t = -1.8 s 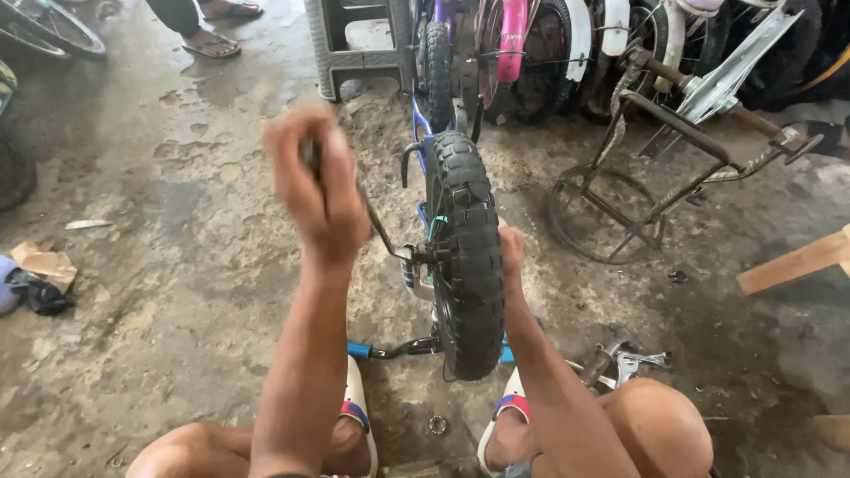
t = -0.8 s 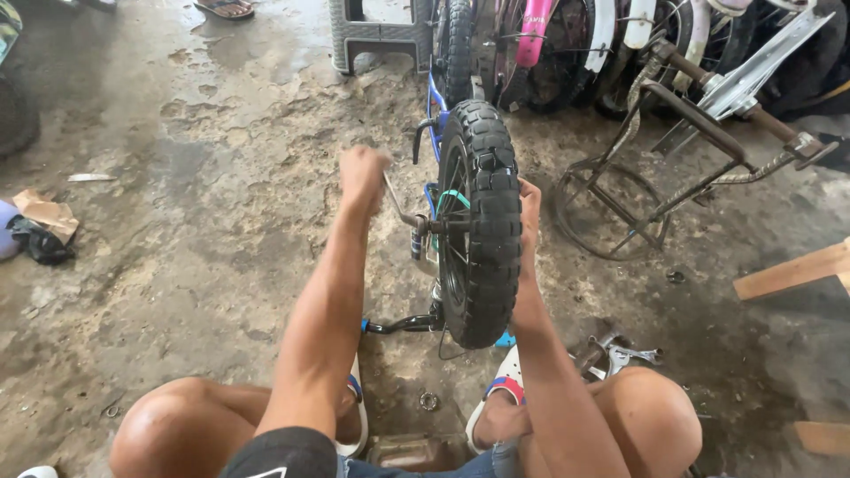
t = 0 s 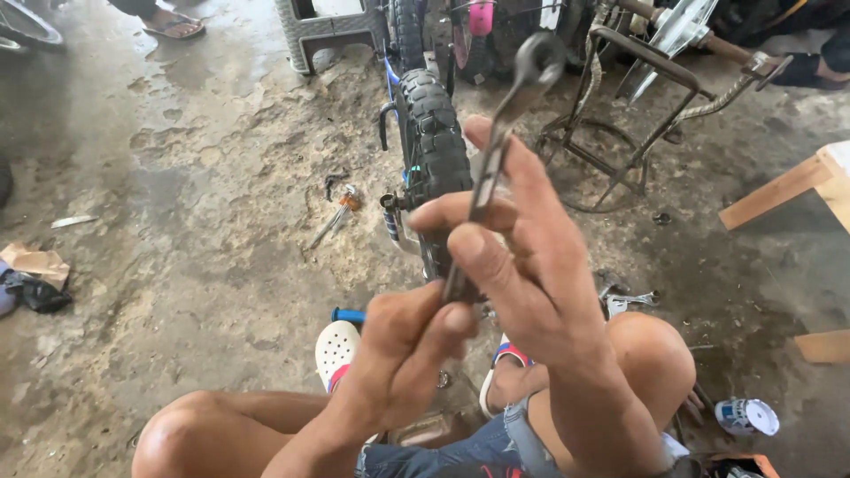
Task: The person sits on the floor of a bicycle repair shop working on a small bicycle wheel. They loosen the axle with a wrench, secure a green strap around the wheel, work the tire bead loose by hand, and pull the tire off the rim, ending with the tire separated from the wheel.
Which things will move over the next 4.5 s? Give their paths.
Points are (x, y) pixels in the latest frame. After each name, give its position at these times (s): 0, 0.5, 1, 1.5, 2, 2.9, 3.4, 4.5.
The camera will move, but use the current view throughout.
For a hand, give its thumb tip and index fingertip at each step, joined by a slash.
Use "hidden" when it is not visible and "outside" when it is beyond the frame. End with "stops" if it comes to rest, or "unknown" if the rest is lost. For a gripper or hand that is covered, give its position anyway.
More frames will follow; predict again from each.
metal offset ring wrench: (491, 166) (499, 218) (489, 231) (489, 246) (479, 136) (485, 103) (533, 140) (473, 210)
small bicycle wheel with black tire: (436, 166) (436, 166) (402, 163) (401, 170) (420, 166) (402, 186) (414, 189) (425, 174)
left hand: (465, 309)/(460, 328) (444, 263)/(417, 224) (490, 270)/(420, 211) (473, 272)/(441, 235) (472, 274)/(448, 239) (477, 275)/(453, 238) (479, 277)/(453, 240) (477, 289)/(448, 253)
right hand: (466, 229)/(477, 137) (508, 250)/(512, 209) (495, 253)/(487, 218) (481, 274)/(493, 256) (453, 96)/(474, 97) (465, 83)/(481, 75) (567, 112)/(560, 108) (486, 210)/(475, 206)

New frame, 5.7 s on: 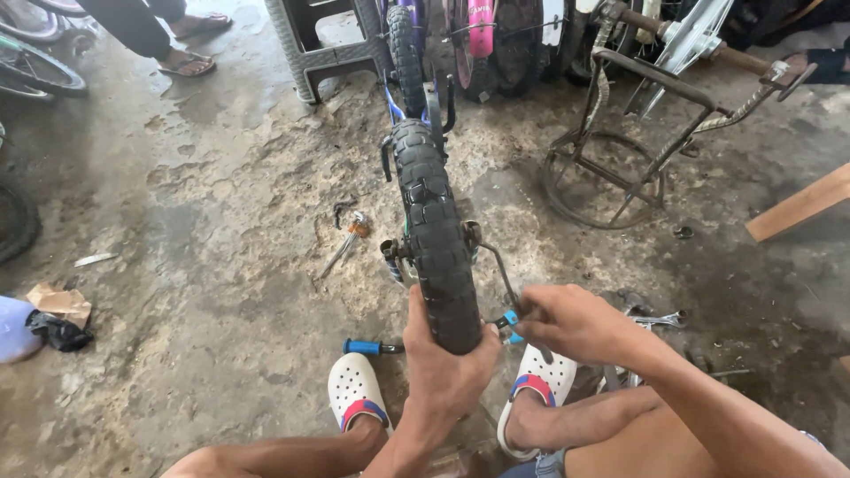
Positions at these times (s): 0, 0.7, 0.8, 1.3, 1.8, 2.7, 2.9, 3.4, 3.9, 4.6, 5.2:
metal offset ring wrench: (511, 292) (486, 251) (486, 250) (487, 139) (498, 287) (505, 296) (495, 271) (476, 200) (515, 276) (471, 152) hidden
small bicycle wheel with black tire: (437, 236) (435, 237) (435, 238) (437, 232) (437, 235) (433, 236) (433, 236) (436, 235) (438, 236) (438, 212) (446, 220)
left hand: (489, 324)/(458, 288) (489, 325)/(457, 288) (488, 325)/(455, 286) (486, 320)/(457, 286) (487, 324)/(457, 289) (484, 320)/(457, 285) (489, 324)/(458, 285) (487, 323)/(458, 289) (485, 323)/(457, 288) (487, 304)/(456, 264) (507, 324)/(475, 279)
right hand: (522, 330)/(525, 318) (488, 271)/(491, 248) (488, 266)/(491, 248) (576, 124)/(514, 135) (516, 301)/(514, 289) (540, 285)/(509, 300) (517, 280)/(490, 289) (485, 187)/(470, 195) (533, 278)/(524, 261) (586, 141)/(514, 128) (494, 238)/(491, 229)

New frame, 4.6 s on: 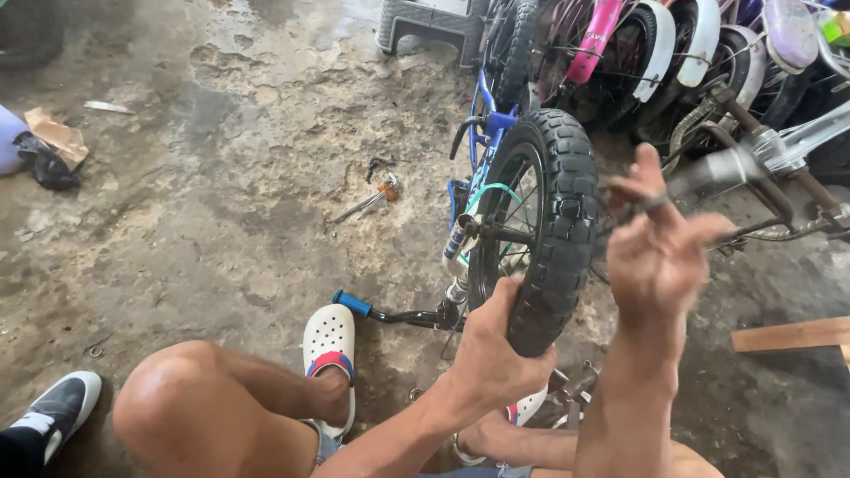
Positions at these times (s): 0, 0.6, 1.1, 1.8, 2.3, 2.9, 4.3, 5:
metal offset ring wrench: (660, 197) hidden hidden (479, 408) stops
left hand: (552, 340)/(535, 289) (567, 368)/(546, 310) (560, 370)/(535, 303) (455, 246)/(475, 222) (468, 247)/(472, 224) (469, 244)/(465, 205) (470, 246)/(477, 232) (468, 227)/(451, 248)
right hand: (721, 223)/(637, 179) (558, 275)/(558, 265) (577, 302)/(574, 298) (563, 257)/(559, 224) (560, 259)/(554, 244) (552, 261)/(573, 233) (538, 274)/(576, 239) (556, 250)/(547, 247)

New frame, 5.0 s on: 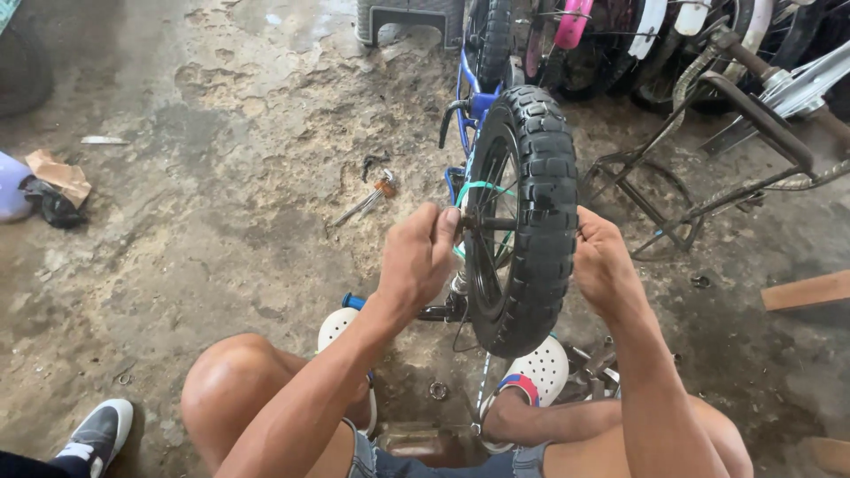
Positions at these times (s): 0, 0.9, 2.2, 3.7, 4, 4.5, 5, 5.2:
small bicycle wheel with black tire: (521, 222) (503, 234) (510, 234) (529, 239) (527, 239) (520, 250) (511, 236) (502, 235)
green strap: (483, 187) (483, 187) (526, 278) (543, 172) (540, 168) (499, 141) (498, 102) (486, 105)
left hand: (452, 211)/(438, 234) (445, 209)/(439, 238) (445, 205)/(443, 243) (451, 220)/(450, 249) (455, 225)/(439, 250) (457, 245)/(446, 269) (447, 216)/(447, 248) (447, 213)/(454, 246)
right hand: (545, 225)/(536, 223) (548, 226)/(550, 233) (555, 229)/(551, 227) (564, 231)/(557, 231) (546, 237)/(551, 214) (548, 243)/(560, 233) (540, 230)/(542, 221) (552, 222)/(553, 235)

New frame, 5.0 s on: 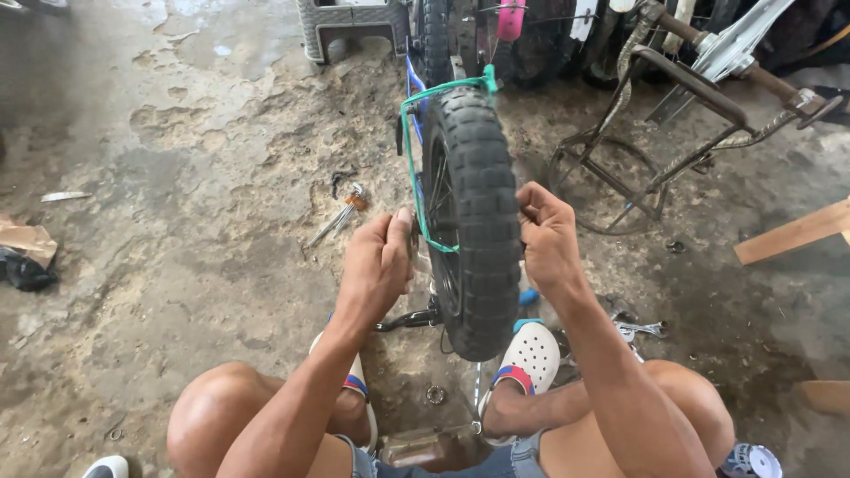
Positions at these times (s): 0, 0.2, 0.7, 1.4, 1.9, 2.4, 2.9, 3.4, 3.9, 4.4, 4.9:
small bicycle wheel with black tire: (470, 223) (461, 223) (461, 222) (461, 225) (455, 222) (459, 225) (457, 224) (456, 227) (440, 229) (444, 237) (492, 220)
green strap: (428, 93) (415, 98) (405, 155) (406, 159) (400, 158) (405, 160) (401, 161) (401, 160) (399, 156) (407, 145) (442, 162)
left hand: (404, 213)/(410, 244) (403, 210)/(416, 241) (398, 209)/(406, 246) (399, 212)/(412, 246) (394, 211)/(409, 243) (394, 212)/(411, 247) (392, 212)/(410, 244) (391, 216)/(410, 244) (391, 217)/(409, 249) (387, 218)/(402, 243) (401, 201)/(408, 233)
right hand: (497, 212)/(497, 203) (508, 203)/(510, 215) (497, 237)/(493, 211) (494, 233)/(494, 212) (491, 229)/(501, 209) (495, 236)/(502, 205) (496, 230)/(520, 203) (498, 236)/(505, 216) (499, 232)/(514, 206) (496, 248)/(505, 222) (528, 247)/(524, 237)

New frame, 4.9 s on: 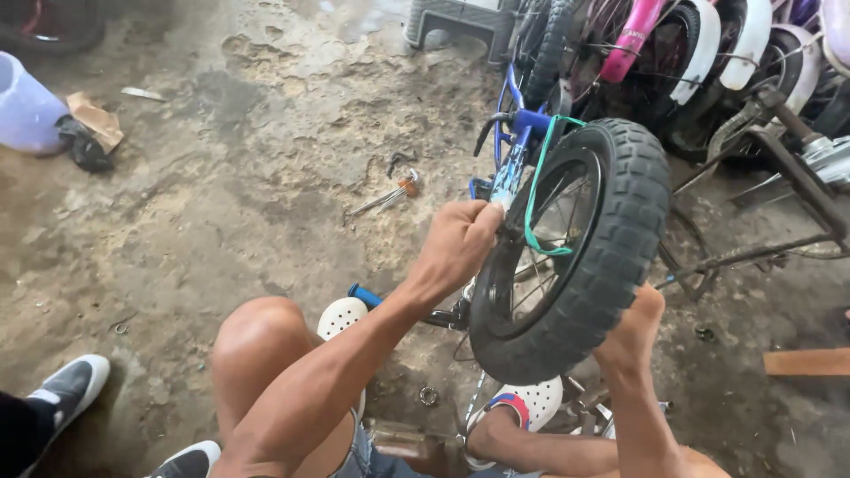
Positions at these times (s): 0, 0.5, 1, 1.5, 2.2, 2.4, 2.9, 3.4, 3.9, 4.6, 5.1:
small bicycle wheel with black tire: (568, 250) (671, 271) (632, 235) (643, 283) (641, 42) (633, 175) (577, 315) (451, 378) (475, 356) (476, 350) (474, 346)
green strap: (538, 179) (581, 166) (597, 143) (450, 416) (536, 123) (543, 217) (552, 267) (498, 364) (479, 329) (485, 327) (475, 318)
left hand: (492, 204)/(485, 236) (543, 240)/(525, 259) (542, 250)/(499, 261) (480, 379)/(540, 181) (555, 165)/(583, 52) (543, 249)/(575, 144) (545, 283)/(564, 266) (487, 357)/(488, 342) (472, 331)/(478, 311) (477, 334)/(479, 324) (475, 329)/(477, 323)
right hand: (591, 288)/(589, 276) (679, 289)/(647, 252) (707, 360)/(712, 264) (538, 353)/(578, 299) (576, 295)/(617, 222) (670, 299)/(732, 207) (580, 319)/(599, 276) (498, 385)/(500, 373) (483, 343)/(482, 333) (498, 328)/(488, 329) (490, 333)/(484, 329)

